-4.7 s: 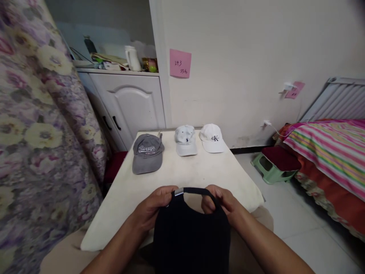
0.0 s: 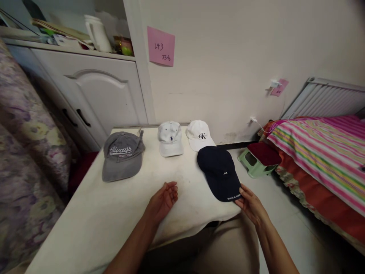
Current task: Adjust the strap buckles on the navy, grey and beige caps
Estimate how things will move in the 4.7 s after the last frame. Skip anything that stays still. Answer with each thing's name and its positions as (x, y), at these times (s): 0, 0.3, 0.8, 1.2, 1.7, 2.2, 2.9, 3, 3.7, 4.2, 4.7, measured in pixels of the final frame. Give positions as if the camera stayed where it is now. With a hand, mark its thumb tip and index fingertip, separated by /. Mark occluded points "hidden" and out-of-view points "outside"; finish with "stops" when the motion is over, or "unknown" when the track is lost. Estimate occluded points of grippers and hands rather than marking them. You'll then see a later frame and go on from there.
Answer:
left hand: (170, 184)/(175, 184) (171, 186)/(174, 184) (172, 186)/(174, 184) (172, 187)/(174, 185) (171, 188)/(174, 187) (170, 187)/(174, 187) (174, 185)/(176, 183) (174, 185)/(177, 183) (173, 186)/(175, 186) (155, 195)/(158, 195) (112, 190)/(111, 184)
right hand: (238, 189)/(238, 183) (239, 195)/(241, 187) (239, 196)/(241, 187) (241, 197)/(243, 188) (241, 197)/(244, 190) (242, 201)/(245, 196) (237, 198)/(238, 202) (237, 198)/(238, 202) (238, 204)/(239, 207) (181, 205)/(187, 214) (172, 211)/(177, 218)

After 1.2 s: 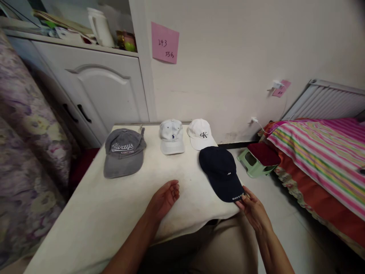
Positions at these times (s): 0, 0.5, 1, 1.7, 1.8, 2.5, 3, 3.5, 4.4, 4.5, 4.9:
grey 'Always' baseball cap: (124, 152) (124, 152) (124, 152) (124, 152) (124, 152) (124, 152) (124, 152) (124, 152) (122, 152) (122, 151) (115, 140)
left hand: (174, 185)/(176, 182) (173, 185)/(176, 185) (172, 185)/(176, 185) (176, 183)/(178, 181) (176, 182)/(179, 181) (175, 184)/(177, 183) (158, 192)/(160, 192) (114, 186)/(113, 180) (109, 174)/(108, 170) (107, 171)/(106, 166) (101, 148)/(98, 141)
right hand: (242, 196)/(244, 188) (242, 197)/(244, 189) (243, 200)/(245, 195) (238, 197)/(239, 201) (238, 197)/(239, 201) (239, 203)/(240, 206) (183, 203)/(188, 212) (173, 209)/(179, 216) stops

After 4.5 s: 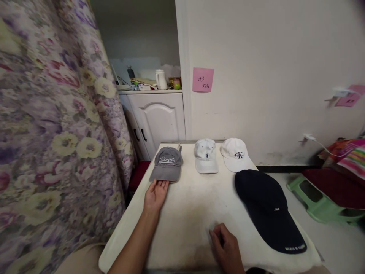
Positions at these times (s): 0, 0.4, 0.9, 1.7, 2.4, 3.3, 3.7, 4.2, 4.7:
grey 'Always' baseball cap: (167, 164) (164, 154) (184, 180) (207, 229) (209, 240) (204, 230) (208, 247) (207, 246) (207, 232)
left hand: (158, 179)/(158, 175) (156, 161)/(155, 155) (181, 200)/(184, 188) unknown
right hand: (211, 232)/(215, 242) (211, 231)/(215, 241) (221, 219)/(214, 219) (230, 228)/(223, 212) (244, 232)/(235, 225) (227, 234)/(216, 221) (236, 221)/(224, 220) (239, 210)/(229, 210) (238, 220)/(234, 222)

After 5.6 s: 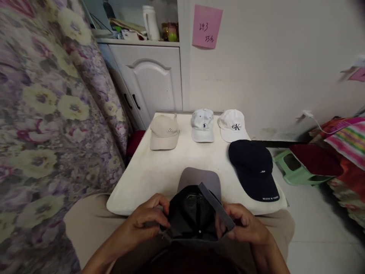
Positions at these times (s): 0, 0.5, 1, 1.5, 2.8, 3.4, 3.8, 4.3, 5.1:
grey 'Always' baseball cap: (197, 209) (201, 208) (204, 206) (204, 205) (201, 204) (201, 199) (202, 200) stops
left hand: (165, 229)/(171, 232) (180, 218)/(181, 219) (191, 206)/(190, 204) (192, 198)/(193, 199) (188, 192)/(191, 195) (192, 185)/(192, 188) (196, 184)/(191, 185) (199, 186)/(196, 183) (200, 189)/(197, 184)
right hand: (228, 239)/(222, 233) (226, 203)/(223, 203) (224, 183)/(219, 184) (215, 183)/(213, 188) (206, 178)/(208, 184) (205, 178)/(207, 185) (201, 179)/(204, 188) (199, 184)/(200, 196) (202, 185)/(204, 192)

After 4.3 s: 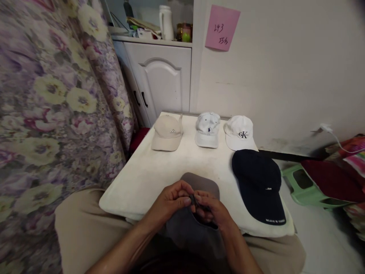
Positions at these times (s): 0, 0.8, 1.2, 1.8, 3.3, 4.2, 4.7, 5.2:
left hand: (194, 199)/(192, 194) (195, 202)/(193, 194) (195, 205)/(192, 200) (195, 203)/(191, 202) (194, 209)/(189, 207) (197, 211)/(191, 208) (196, 226)/(197, 198) (191, 207)/(196, 197)
right hand: (195, 195)/(194, 208) (198, 196)/(201, 203) (198, 200)/(200, 206) (198, 199)/(198, 204) (195, 206)/(197, 206) (192, 213)/(194, 207) (201, 203)/(201, 199) (200, 199)/(202, 195)

